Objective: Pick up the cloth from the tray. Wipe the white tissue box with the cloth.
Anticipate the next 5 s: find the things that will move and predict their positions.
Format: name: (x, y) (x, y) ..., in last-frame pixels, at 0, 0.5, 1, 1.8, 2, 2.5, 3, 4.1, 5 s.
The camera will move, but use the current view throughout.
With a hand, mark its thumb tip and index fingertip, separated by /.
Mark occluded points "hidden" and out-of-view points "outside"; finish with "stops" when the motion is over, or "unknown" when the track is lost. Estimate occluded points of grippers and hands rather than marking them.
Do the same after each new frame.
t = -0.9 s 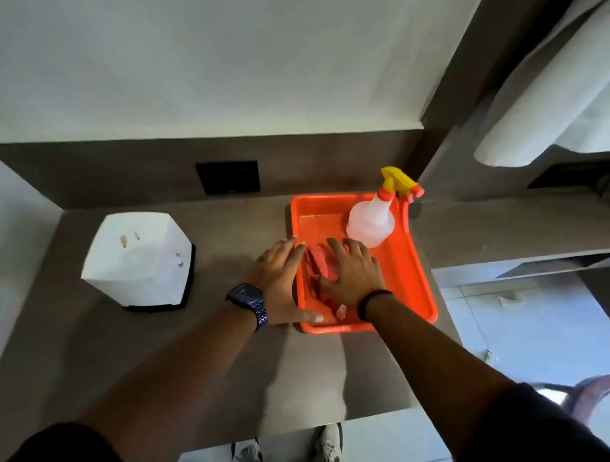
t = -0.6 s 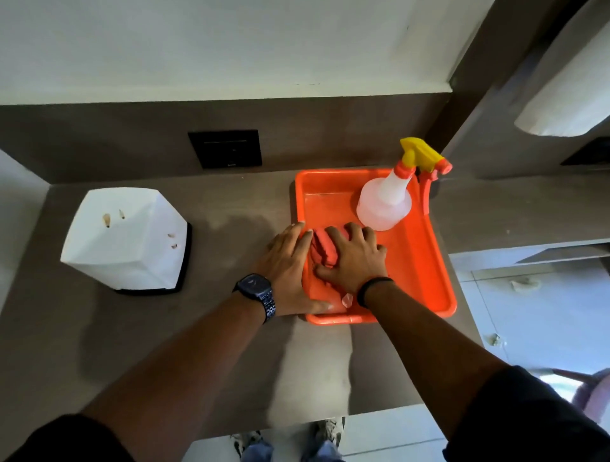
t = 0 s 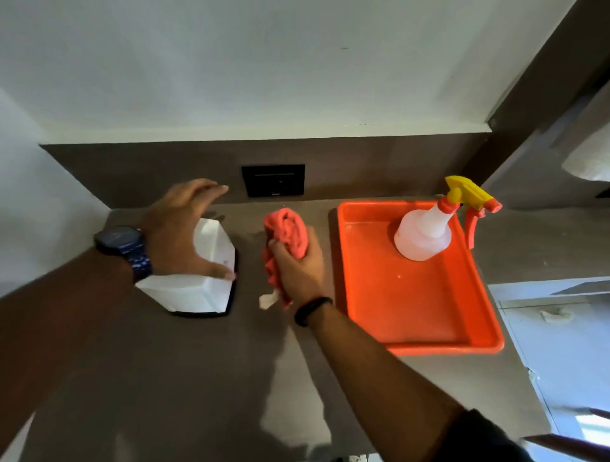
red-orange cloth: (285, 243) (222, 259) (227, 253) (217, 245) (229, 246) (229, 245) (225, 242) (174, 243) (179, 236)
white tissue box: (195, 271) (185, 267) (185, 268) (185, 268) (186, 269) (186, 269) (186, 270) (178, 278) (188, 279)
left hand: (237, 274)/(226, 187) (194, 301)/(200, 209) (194, 300)/(201, 211) (198, 300)/(200, 214) (196, 301)/(202, 213) (196, 300)/(201, 212) (197, 299)/(201, 211) (197, 297)/(148, 197) (205, 293)/(156, 197)
right hand: (273, 247)/(278, 236) (218, 242)/(222, 236) (222, 234)/(231, 230) (212, 231)/(220, 226) (224, 230)/(233, 225) (224, 230)/(233, 227) (222, 223)/(225, 225) (175, 258)/(186, 230) (178, 245)/(189, 222)

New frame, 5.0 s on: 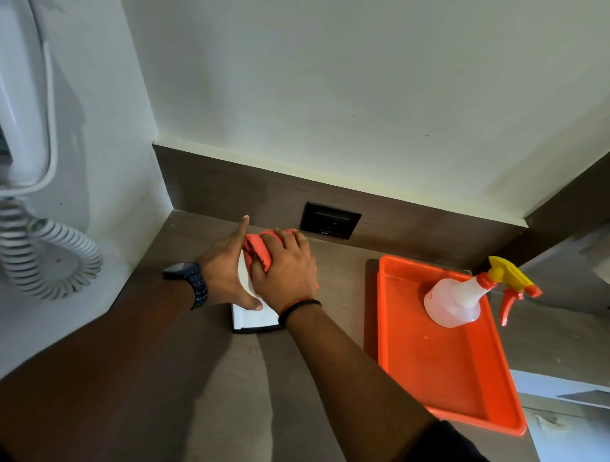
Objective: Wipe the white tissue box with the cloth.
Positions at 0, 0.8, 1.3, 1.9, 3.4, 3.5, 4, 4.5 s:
red-orange cloth: (265, 250) (356, 287) (332, 290) (289, 287) (279, 307) (280, 295) stops
white tissue box: (255, 289) (272, 288) (265, 288) (255, 288) stops
left hand: (262, 307)/(244, 211) (283, 311)/(295, 238) (277, 312)/(271, 226) (254, 322)/(270, 244) (260, 319)/(270, 241) stops
right hand: (252, 257)/(262, 239) (357, 275)/(363, 269) (330, 283)/(336, 274) (288, 270)/(290, 264) (286, 284)/(284, 277) (286, 273)/(286, 266) (287, 277)/(286, 271) (289, 278)/(289, 272)

